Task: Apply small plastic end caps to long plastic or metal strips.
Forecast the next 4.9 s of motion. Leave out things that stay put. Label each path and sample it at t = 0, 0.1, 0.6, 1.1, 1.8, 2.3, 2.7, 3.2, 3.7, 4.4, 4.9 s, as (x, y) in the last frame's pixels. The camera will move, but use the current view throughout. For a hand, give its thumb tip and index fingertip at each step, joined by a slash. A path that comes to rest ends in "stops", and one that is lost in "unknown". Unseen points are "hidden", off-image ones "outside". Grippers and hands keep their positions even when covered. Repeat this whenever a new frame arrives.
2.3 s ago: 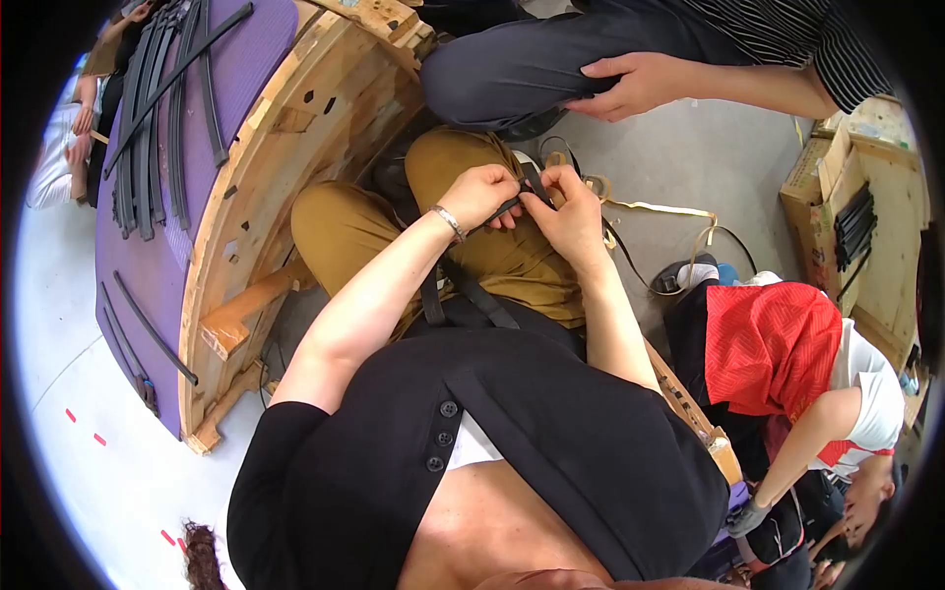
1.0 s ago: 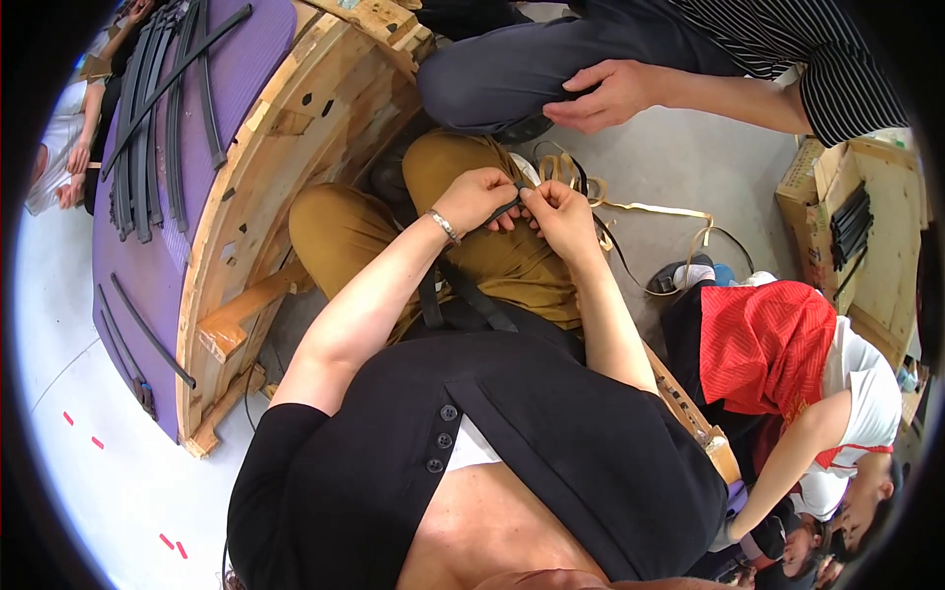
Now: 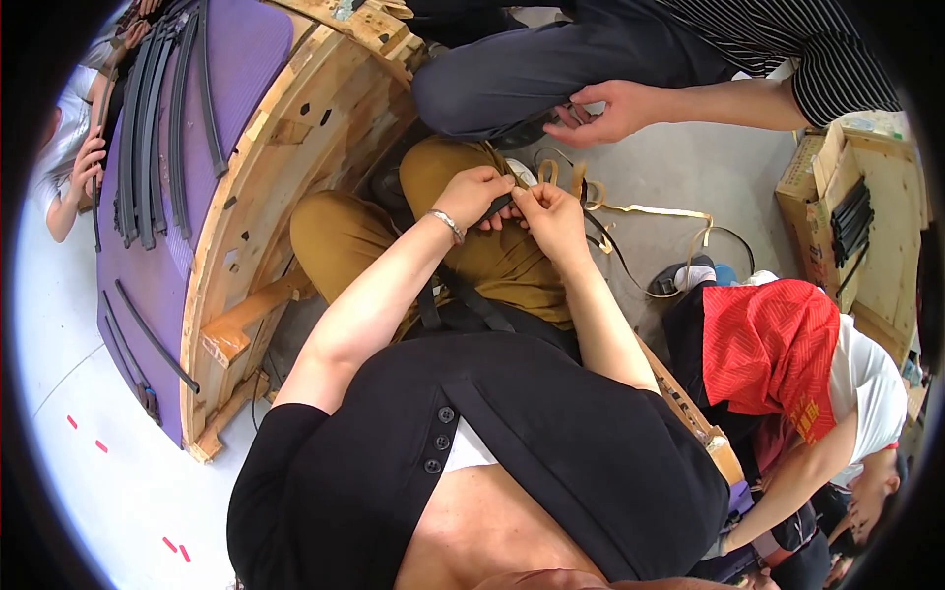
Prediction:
long black plastic strip: (487, 215) (487, 212) (490, 203) (492, 214) (495, 230) (476, 264) (462, 291) (466, 208) (469, 209) (387, 278) (381, 244)
black tape with yellow backing: (517, 183) (516, 183) (523, 181) (533, 190) (595, 198) (605, 204) (611, 204) (612, 202) (613, 209) (632, 197) (625, 186)
left hand: (511, 179)/(506, 195) (510, 173)/(505, 190) (509, 169)/(506, 188) (525, 171)/(512, 172) (557, 182)/(550, 196) (552, 184)/(531, 194) (544, 187)/(520, 189) (482, 136)/(500, 170) (496, 158)/(496, 174) (544, 197)/(533, 200) (544, 204)/(538, 197)
right hand: (518, 192)/(518, 205) (520, 195)/(519, 204) (522, 194)/(521, 203) (533, 181)/(531, 187) (589, 170)/(590, 174) (600, 171)/(599, 174) (608, 172)/(608, 176) (613, 169)/(613, 171) (612, 175)/(610, 177) (621, 163)/(622, 168) (616, 155)/(617, 159)

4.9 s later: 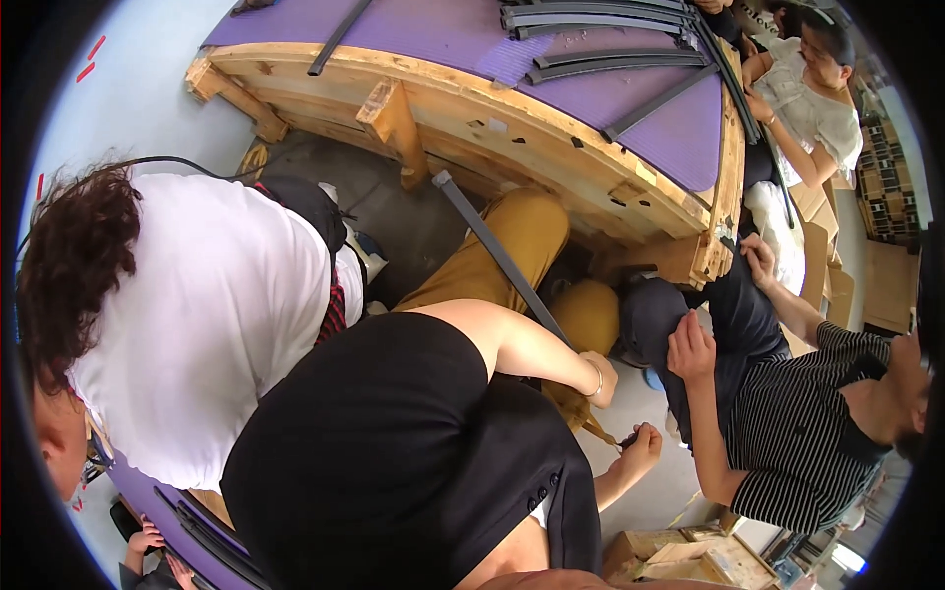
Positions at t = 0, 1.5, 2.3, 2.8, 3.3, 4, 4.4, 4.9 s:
long black plastic strip: (509, 268) (517, 288) (523, 289) (527, 295) (574, 100) outside (404, 25) (404, 25)
black tape with yellow backing: (628, 440) (632, 428) (625, 439) (628, 431) (624, 430) (622, 416) (632, 393) (643, 390)
left hand: (599, 396)/(594, 387) (438, 172)/(448, 176) (448, 175)/(464, 176) (517, 319)/(537, 305) (558, 117)/(565, 93) (407, 12)/(404, 14) (527, 32)/(522, 31) (650, 375)/(652, 368)
right hand: (646, 425)/(643, 426) (648, 411)/(645, 413) (642, 422)/(639, 424) (645, 416)/(643, 418) (640, 415)/(638, 417) (637, 398)/(636, 400) (643, 385)/(643, 381) (653, 391)/(658, 380)

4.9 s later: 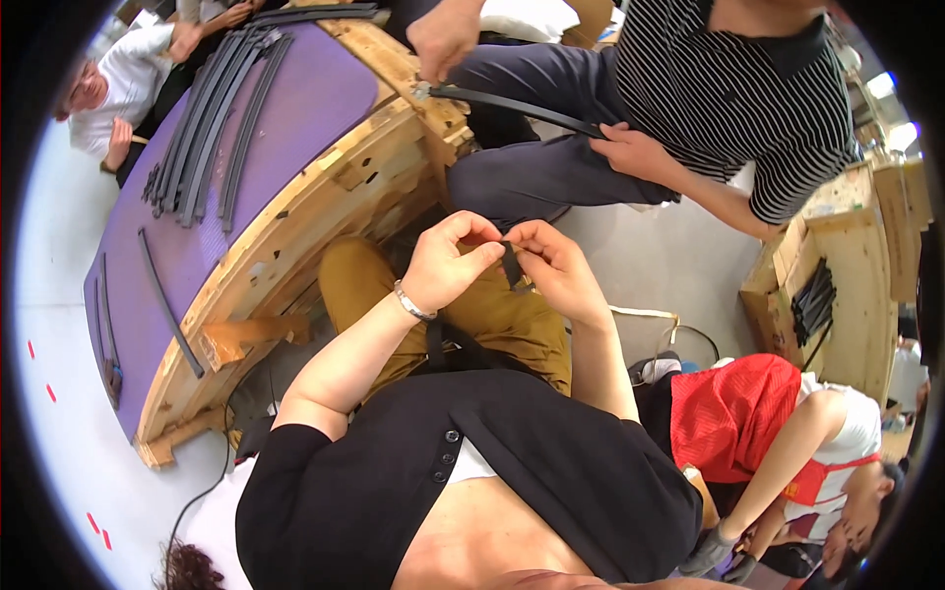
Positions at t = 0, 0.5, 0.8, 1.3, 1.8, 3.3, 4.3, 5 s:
long black plastic strip: hidden hidden (305, 21) (305, 21) (305, 21) (285, 34) (382, 350) (429, 346)
black tape with yellow backing: (511, 263) (490, 252) (509, 264) (453, 241) (465, 247) (474, 212) (570, 237) (542, 249)
left hand: (497, 249)/(492, 242) (488, 254)/(483, 255) (485, 250)/(479, 245) (431, 237)/(416, 237) (348, 125)/(342, 123) (355, 51)/(355, 45) (479, 212)/(471, 191) (495, 259)/(487, 267)
right hand: (520, 251)/(508, 241) (510, 252)/(512, 241) (518, 255)/(509, 243) (458, 254)/(454, 239) (447, 230)/(450, 237) (484, 220)/(484, 225) (576, 246)/(573, 249) (553, 250)/(546, 250)

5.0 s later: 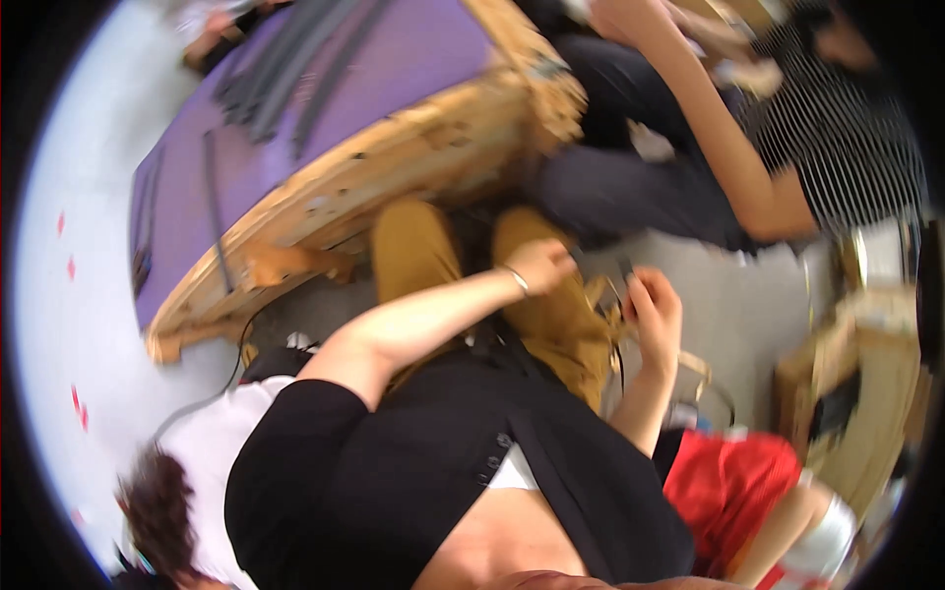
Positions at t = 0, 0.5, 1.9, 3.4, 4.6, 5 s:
long black plastic strip: (480, 327) (471, 312) (471, 312) (471, 312) (471, 312) (476, 302)
black tape with yellow backing: (625, 274) (624, 261) (541, 251) (598, 303) stops
handful of small black end caps: hidden hidden (254, 80) (404, 93) (388, 90) (388, 90)
left hand: (572, 264)/(561, 268) (463, 175)/(450, 176) (245, 85)/(253, 78) (408, 94)/(409, 89) (546, 245)/(544, 245) (571, 243)/(567, 242)
right hand: (635, 280)/(628, 276) (631, 268)/(627, 269) (544, 257)/(548, 262) (608, 307)/(608, 308) stops

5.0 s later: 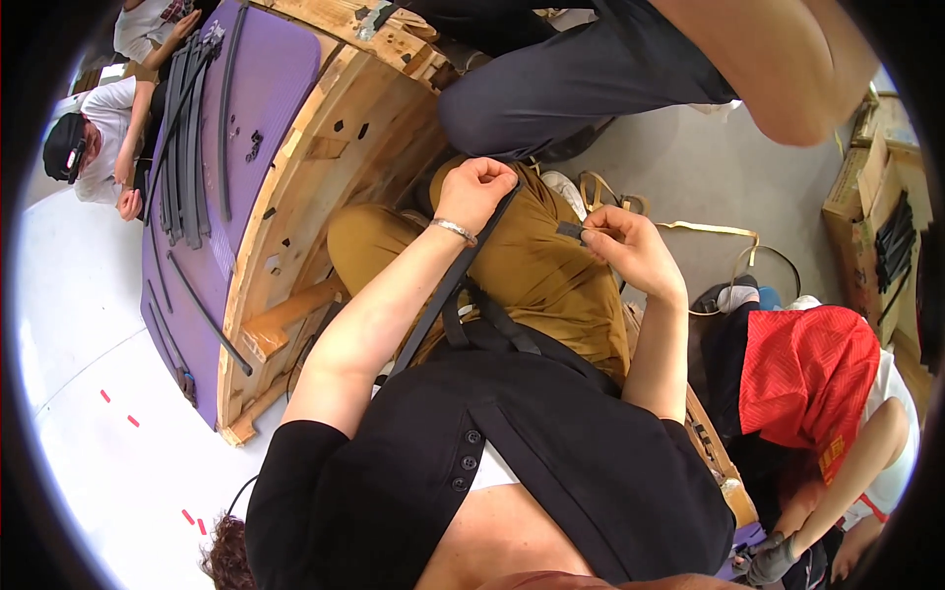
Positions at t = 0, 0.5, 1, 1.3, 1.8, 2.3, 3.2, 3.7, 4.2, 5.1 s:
long black plastic strip: (450, 280) (450, 282) (454, 276) (473, 285) (475, 286) (460, 280) (453, 288) (466, 293) (472, 299) (473, 304)
black tape with yellow backing: (571, 230) (568, 231) (559, 198) (562, 179) (549, 182) (530, 159) (491, 171) (495, 166) (509, 195) (478, 229)
left hand: (511, 176)/(509, 176) (508, 176)/(508, 173) (508, 214)/(493, 190) (521, 226)/(513, 210) (525, 227)/(515, 212) (488, 213)/(490, 202) (445, 203)/(462, 224) (461, 207)/(470, 211) (473, 230)/(471, 242) (467, 230)/(468, 244)
right hand: (587, 234)/(589, 236) (583, 234)/(582, 238) (569, 207)/(570, 210) (548, 189)/(547, 186) (535, 195)/(537, 193) (493, 185)/(500, 175) (455, 192)/(452, 177) (458, 187)/(463, 184) (481, 215)/(482, 213) (484, 236)/(494, 239)

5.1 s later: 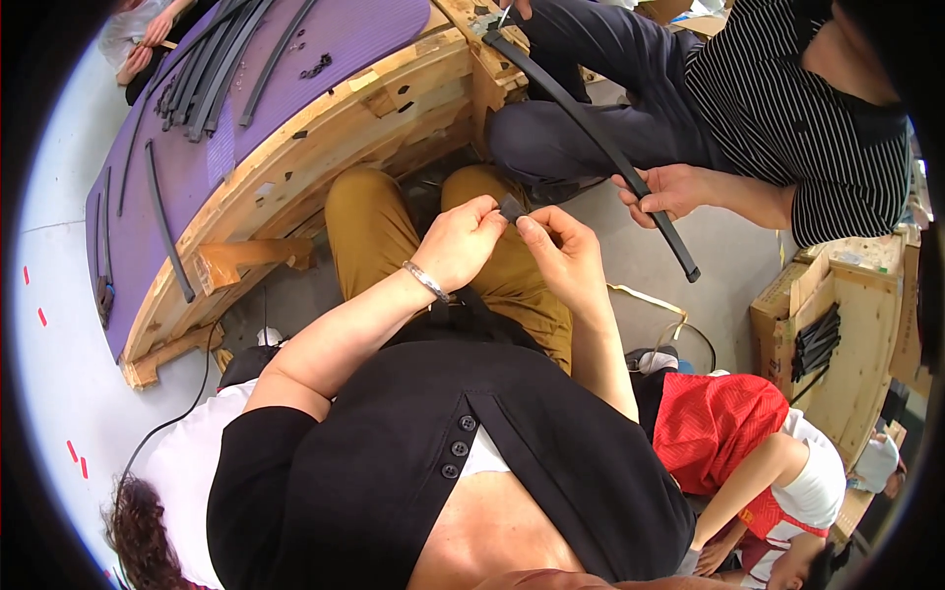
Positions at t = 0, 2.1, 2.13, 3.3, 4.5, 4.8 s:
black tape with yellow backing: (517, 215) (509, 214) (509, 214) (546, 226) (537, 220) (535, 223)
left hand: (501, 216)/(490, 229) (496, 187)/(496, 223) (495, 187)/(496, 223) (515, 196)/(516, 228) (514, 215)/(513, 239) (518, 212)/(512, 240)

